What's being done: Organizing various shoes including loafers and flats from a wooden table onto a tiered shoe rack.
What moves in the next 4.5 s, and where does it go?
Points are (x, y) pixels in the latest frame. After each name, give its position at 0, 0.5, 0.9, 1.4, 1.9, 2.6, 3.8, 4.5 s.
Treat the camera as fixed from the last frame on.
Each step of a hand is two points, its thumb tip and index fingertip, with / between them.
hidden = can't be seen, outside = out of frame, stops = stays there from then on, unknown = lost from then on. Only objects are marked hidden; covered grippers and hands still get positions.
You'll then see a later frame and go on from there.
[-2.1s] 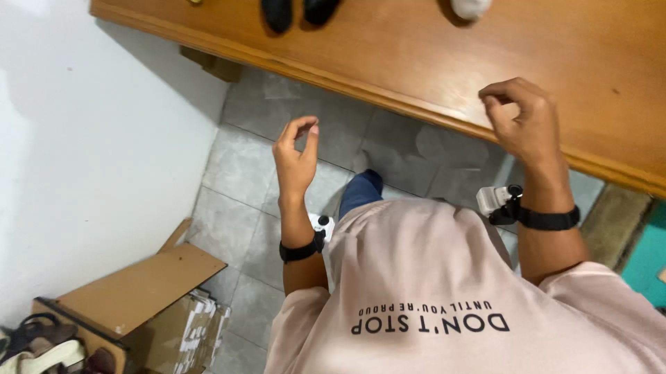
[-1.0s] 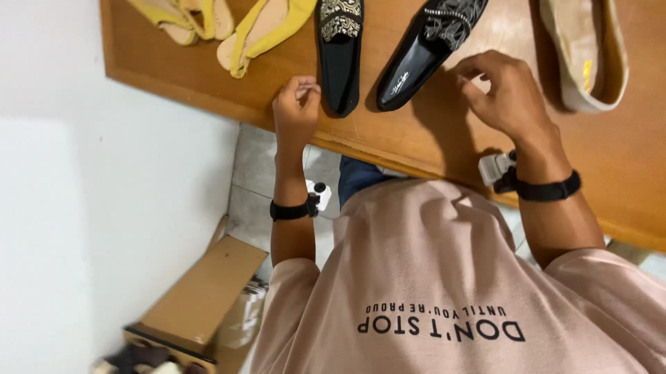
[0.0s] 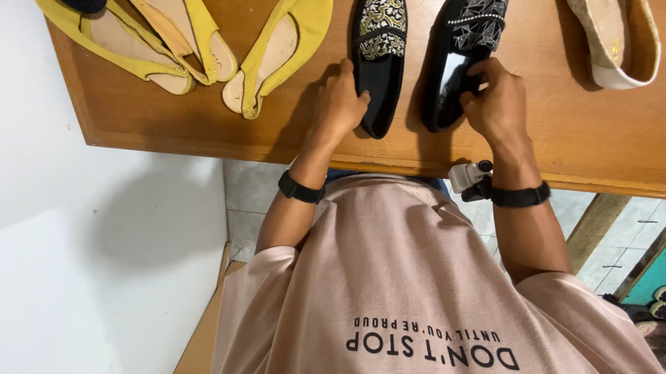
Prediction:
black loafer with gold embroidery: (381, 57) (433, 69) (419, 125) (452, 78) (450, 83) (447, 93) (445, 90) (445, 95)
black loafer with silver geometric pattern and glossy insole: (465, 54) (499, 63) (455, 62) (392, 68) (395, 72) (394, 78) (392, 70) (391, 72)
left hand: (366, 93)/(347, 65) (408, 105)/(398, 80) (382, 84)/(387, 72) (382, 88)/(367, 80) (381, 110)/(366, 88) (389, 99)/(377, 46) (376, 54)/(379, 38) (379, 73)/(374, 46)
right hand: (468, 95)/(473, 71) (521, 102)/(521, 84) (482, 102)/(476, 85) (413, 121)/(410, 98) (444, 124)/(466, 102) (457, 131)/(470, 108) (441, 137)/(458, 114) (453, 138)/(465, 118)

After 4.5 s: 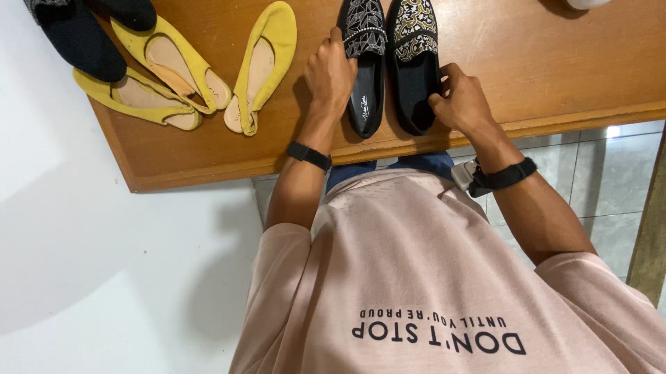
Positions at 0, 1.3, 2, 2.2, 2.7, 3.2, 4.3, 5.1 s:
black loafer with gold embroidery: (413, 58) (404, 54) (432, 31) (462, 34) (466, 24) (133, 49) (172, 26) (230, 34)
black loafer with silver geometric pattern and glossy insole: (363, 59) (360, 64) (365, 64) (394, 65) (393, 48) stops
black loafer with gold embroidery: (129, 11) hidden hidden hidden hidden hidden outside (292, 16)
left hand: (347, 58)/(334, 35) (349, 94)/(327, 73) (353, 95)/(338, 81) (386, 92)/(372, 78) (313, 71)/(314, 63) (135, 72)/(133, 52) (174, 50)/(174, 42) (228, 56)/(224, 45)
right hand: (434, 96)/(440, 75) (420, 101)/(428, 74) (460, 75)/(454, 55) (486, 81)/(483, 61) (499, 61)/(498, 52) (140, 31)/(153, 25) (240, 17)/outside (312, 54)/(324, 17)

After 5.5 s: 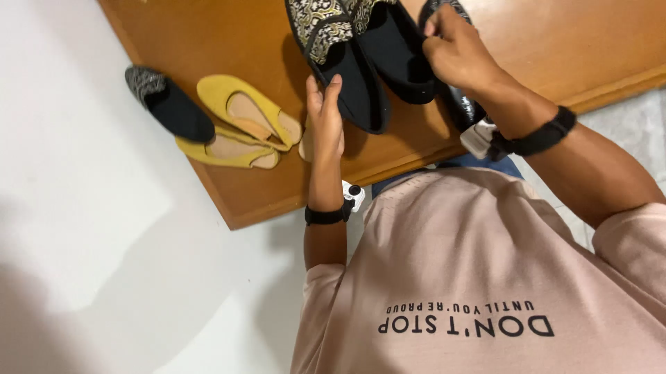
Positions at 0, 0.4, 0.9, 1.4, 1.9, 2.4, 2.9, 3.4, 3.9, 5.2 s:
black loafer with gold embroidery: (338, 55) (347, 52) (343, 54) (356, 40) (357, 38) (595, 45) outside outside outside outside
black loafer with gold embroidery: (393, 37) (410, 43) (402, 57) (415, 27) (419, 21) outside outside outside outside outside
left hand: (336, 81)/(329, 63) (340, 75)/(334, 57) (346, 84)/(331, 59) (372, 93)/(340, 47) (372, 103)/(340, 45) (545, 110)/(551, 51) outside outside outside outside
right hand: (433, 45)/(432, 36) (441, 71)/(447, 41) (418, 94)/(429, 51) (423, 80)/(449, 36) (423, 104)/(450, 40) (604, 154)/outside outside outside outside outside

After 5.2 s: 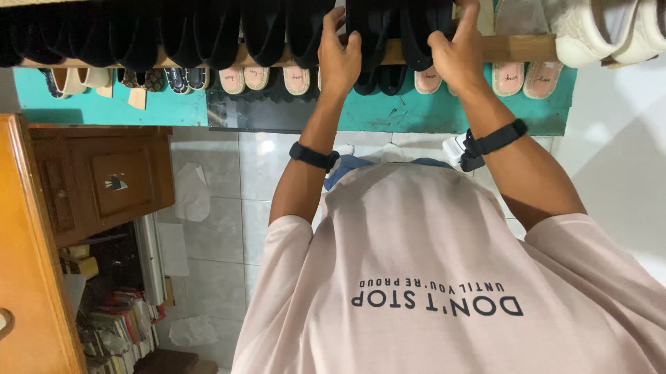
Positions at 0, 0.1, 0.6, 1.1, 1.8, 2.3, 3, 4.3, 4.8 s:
black loafer with gold embroidery: (366, 29) (367, 29) (367, 26) (368, 27) (370, 27) (369, 31) (361, 59) hidden hidden
black loafer with gold embroidery: (425, 29) (426, 29) (418, 28) (413, 30) (413, 30) (410, 35) (405, 54) hidden hidden
left hand: (354, 34)/(341, 8) (351, 35)/(338, 8) (351, 35)/(343, 10) (356, 37)/(346, 10) (362, 38)/(354, 15) (357, 40)/(352, 15) (344, 66)/(331, 45) outside outside
right hand: (438, 38)/outside (440, 36)/outside (421, 37)/outside (415, 35)/outside (412, 35)/outside (414, 31)/(427, 13) (437, 42)/(453, 31) (91, 290)/(89, 292) outside

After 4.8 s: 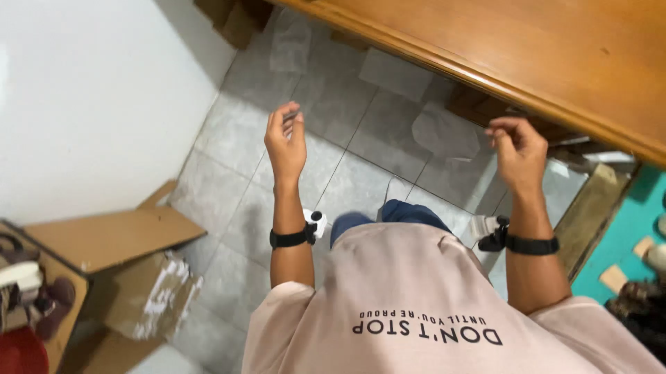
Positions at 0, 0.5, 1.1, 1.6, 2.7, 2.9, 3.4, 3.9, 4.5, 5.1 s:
left hand: (299, 116)/(298, 107) (241, 36)/(241, 29) outside outside outside outside outside outside outside outside
right hand: (499, 132)/(493, 126) (397, 1)/outside outside outside outside outside outside outside outside outside

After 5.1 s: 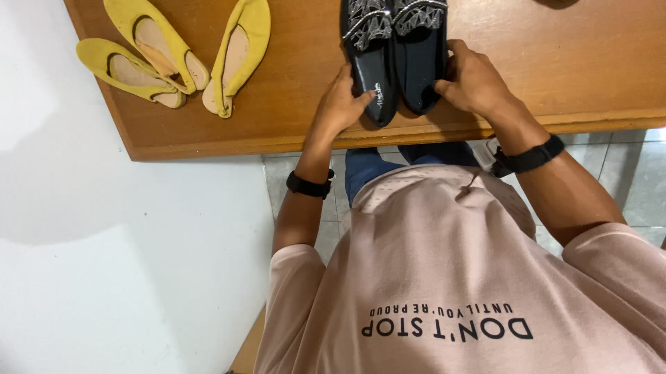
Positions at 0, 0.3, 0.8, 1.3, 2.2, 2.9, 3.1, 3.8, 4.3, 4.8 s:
black loafer with silver geometric pattern and glossy insole: (370, 50) (388, 42) (385, 44) (384, 42) (389, 35) (390, 34) (392, 34) (390, 36) (393, 42) (396, 41)
black loafer with silver geometric pattern and matte insole: (419, 42) (442, 37) (441, 36) (442, 36) (447, 31) (447, 32) stops
left hand: (372, 93)/(354, 63) (379, 90)/(365, 52) (371, 62)/(358, 64) (366, 62)/(356, 63) (375, 38)/(362, 40) (371, 36)/(362, 31) (370, 34)/(364, 33) (388, 57)/(372, 66) (394, 84)/(369, 94) (400, 92)/(382, 95)
right hand: (436, 85)/(448, 44) (464, 79)/(473, 37) (461, 59)/(472, 28) (465, 65)/(475, 45) (469, 36)/(478, 30) (470, 32)/(480, 23) (468, 36)/(481, 26) (458, 60)/(472, 66) (459, 73)/(476, 67) (459, 92)/(474, 83)

